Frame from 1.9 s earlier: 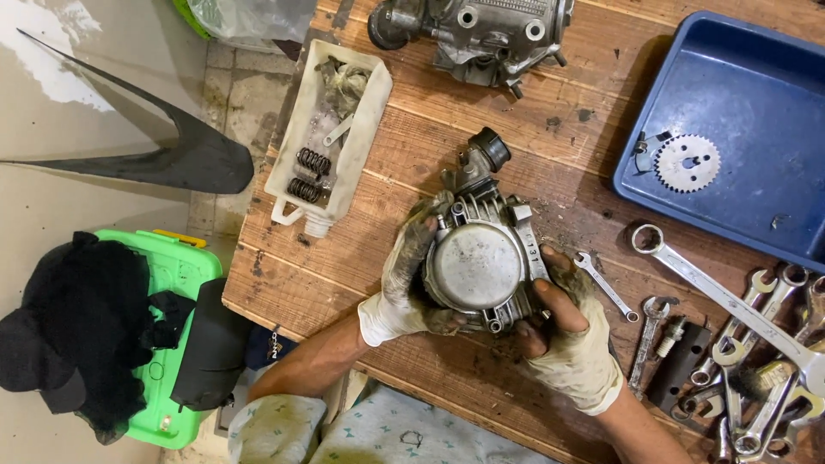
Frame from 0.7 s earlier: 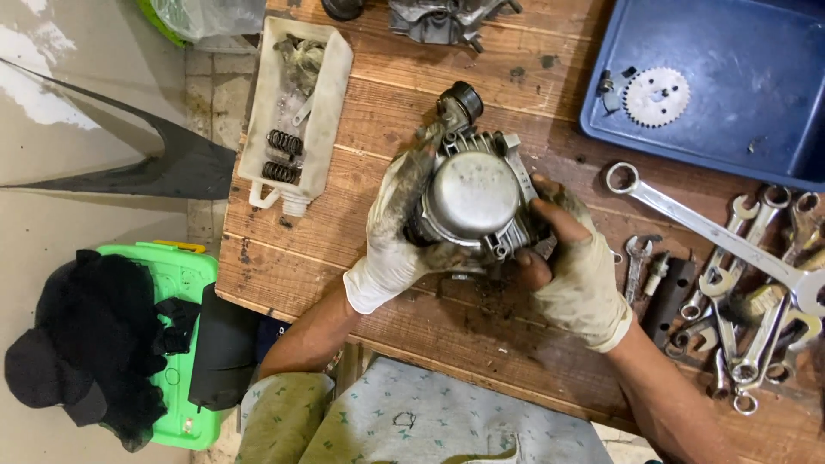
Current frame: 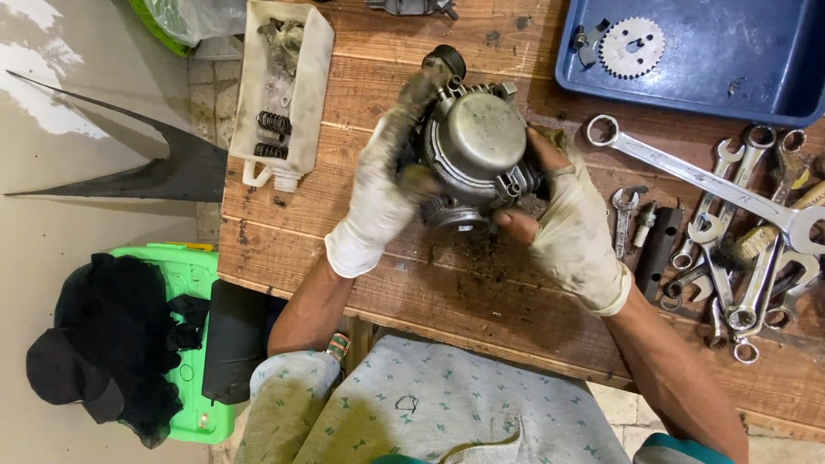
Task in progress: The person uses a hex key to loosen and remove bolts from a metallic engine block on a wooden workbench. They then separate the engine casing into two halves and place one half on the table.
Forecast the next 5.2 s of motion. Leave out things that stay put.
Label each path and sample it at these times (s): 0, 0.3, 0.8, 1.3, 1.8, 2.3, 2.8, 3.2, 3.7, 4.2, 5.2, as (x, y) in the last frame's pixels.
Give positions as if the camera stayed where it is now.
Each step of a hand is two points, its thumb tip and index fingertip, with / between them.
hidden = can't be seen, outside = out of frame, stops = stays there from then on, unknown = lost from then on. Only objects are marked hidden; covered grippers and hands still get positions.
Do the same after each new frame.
grey metal cylinder head with round cover and bent pipe: (474, 152) (465, 152) (467, 158) (474, 157) (482, 154) (453, 152) (458, 147) (459, 143) (450, 145) (456, 142) (464, 134)
left hand: (443, 174)/(418, 85) (332, 117)/(374, 93) (403, 124)/(413, 124) (426, 126)/(424, 105) (424, 142)/(427, 100) (402, 170)/(385, 139) (422, 171)/(379, 134) (421, 164)/(380, 129) (417, 157)/(386, 124) (417, 214)/(380, 148) (433, 246)/(435, 123)
right hand: (495, 213)/(528, 126) (493, 204)/(519, 119) (501, 196)/(537, 125) (518, 190)/(544, 123) (539, 187)/(547, 123) (523, 165)/(527, 153) (525, 126)/(517, 108) (520, 121)/(520, 111) (501, 150)/(524, 92) (532, 167)/(518, 120) (503, 201)/(506, 164)

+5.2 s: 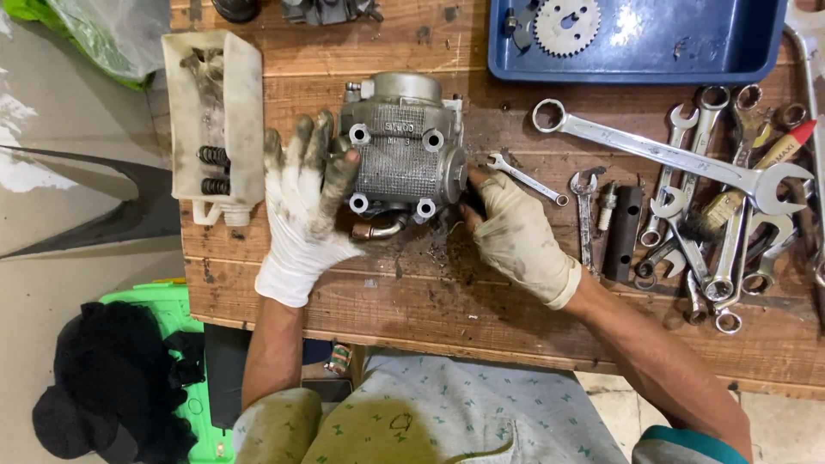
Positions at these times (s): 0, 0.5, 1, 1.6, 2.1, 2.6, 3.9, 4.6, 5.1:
grey metal cylinder head with round cover and bent pipe: (402, 150) (404, 149) (402, 143) (397, 140) (394, 140) (396, 145) (396, 99) stops
left hand: (384, 273)/(360, 149) (392, 253)/(381, 147) (403, 235)/(375, 126) (400, 226)/(369, 127) (403, 222)/(348, 120) (405, 191)/(346, 94) (384, 76)/(362, 28) stops
right hand: (461, 207)/(457, 168) (459, 201)/(456, 170) (457, 191)/(452, 158) (458, 192)/(450, 156) (475, 191)/(470, 155) (489, 170)/(464, 151) (482, 108)/(469, 104) stops

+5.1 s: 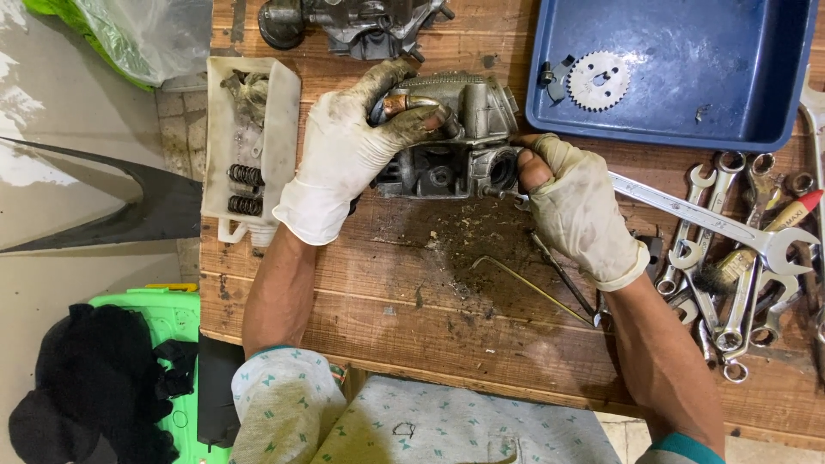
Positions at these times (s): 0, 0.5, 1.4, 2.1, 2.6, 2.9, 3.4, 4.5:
left hand: (438, 115)/(418, 69) (437, 116)/(418, 71) (436, 116)/(422, 71) (444, 110)/(418, 67) (436, 117)/(421, 68) (437, 116)/(416, 70) (438, 123)/(416, 69) (433, 131)/(430, 54)

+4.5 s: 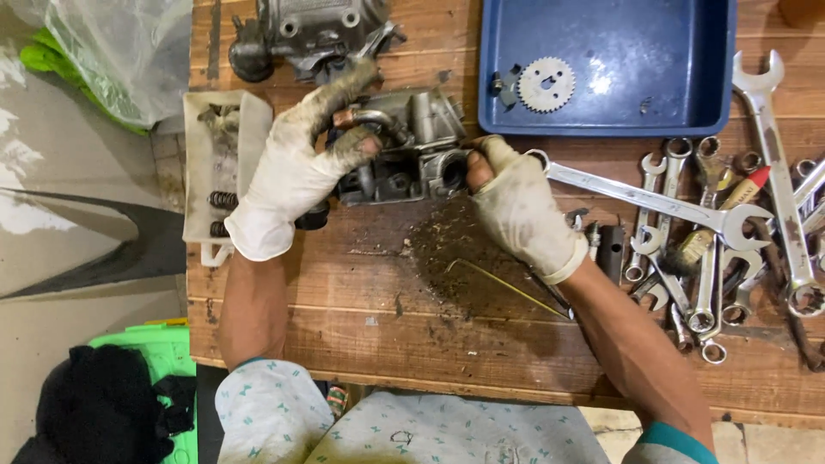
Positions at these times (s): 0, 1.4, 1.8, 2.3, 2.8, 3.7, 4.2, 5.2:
grey metal cylinder head with round cover and bent pipe: (400, 146) (403, 147) (402, 146) (404, 148) (402, 147) (399, 146) (390, 172) (401, 196)
left hand: (375, 140)/(366, 72) (388, 133)/(376, 91) (387, 132)/(376, 92) (387, 132)/(376, 89) (388, 133)/(375, 89) (399, 160)/(371, 87) (392, 202)/(369, 127) (408, 260)/(395, 186)
right hand: (475, 158)/(466, 153) (481, 159)/(466, 153) (479, 159)/(465, 153) (480, 158)/(463, 152) (480, 159)/(464, 150) (473, 159)/(462, 155) (406, 160)/(455, 83) (381, 252)/(404, 141)

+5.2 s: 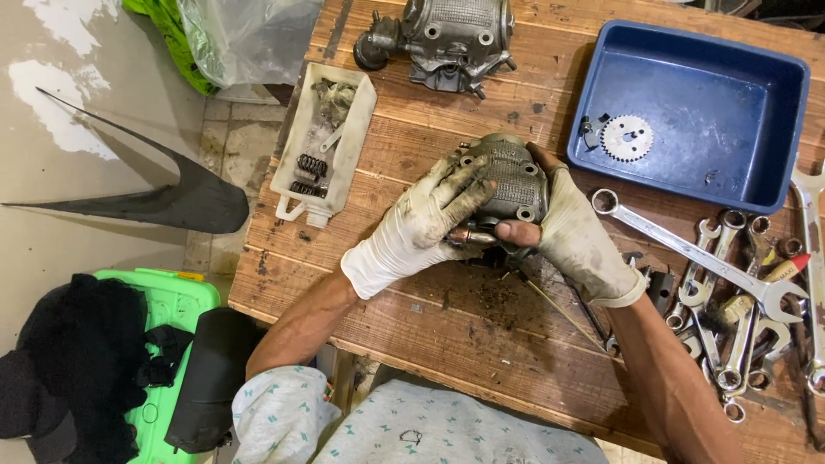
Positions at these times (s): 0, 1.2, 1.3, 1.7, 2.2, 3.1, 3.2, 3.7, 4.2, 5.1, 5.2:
grey metal cylinder head with round cover and bent pipe: (500, 193) (489, 203) (491, 202) (491, 205) (490, 201) (494, 213) (493, 215) (493, 223) stops
left hand: (482, 254)/(494, 184) (435, 264)/(449, 142) (437, 191)/(426, 82) (406, 78)/outside (402, 66)/(408, 19) (403, 64)/(399, 29) (404, 65)/(401, 29) (409, 65)/(405, 25) stops
right hand: (478, 235)/(517, 147) (472, 250)/(520, 157) (477, 245)/(523, 152) (497, 242)/(537, 153) (494, 242)/(540, 155) (499, 262)/(543, 167) (500, 265)/(544, 169) (499, 283)/(541, 173) (495, 286)/(543, 180) stops

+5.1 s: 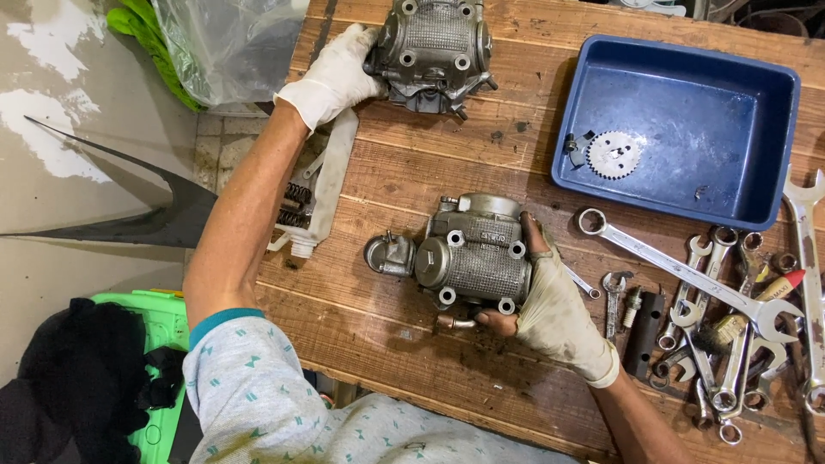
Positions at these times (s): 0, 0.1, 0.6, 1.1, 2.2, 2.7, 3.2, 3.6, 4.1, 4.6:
left hand: (389, 89)/(388, 45) (390, 88)/(388, 46) (387, 87)/(383, 52) (390, 88)/(386, 47) (407, 75)/outside (512, 142)/(531, 123) (506, 108)/(541, 74) (499, 103)/(532, 82) (506, 138)/(518, 132) (516, 145)/(529, 130)

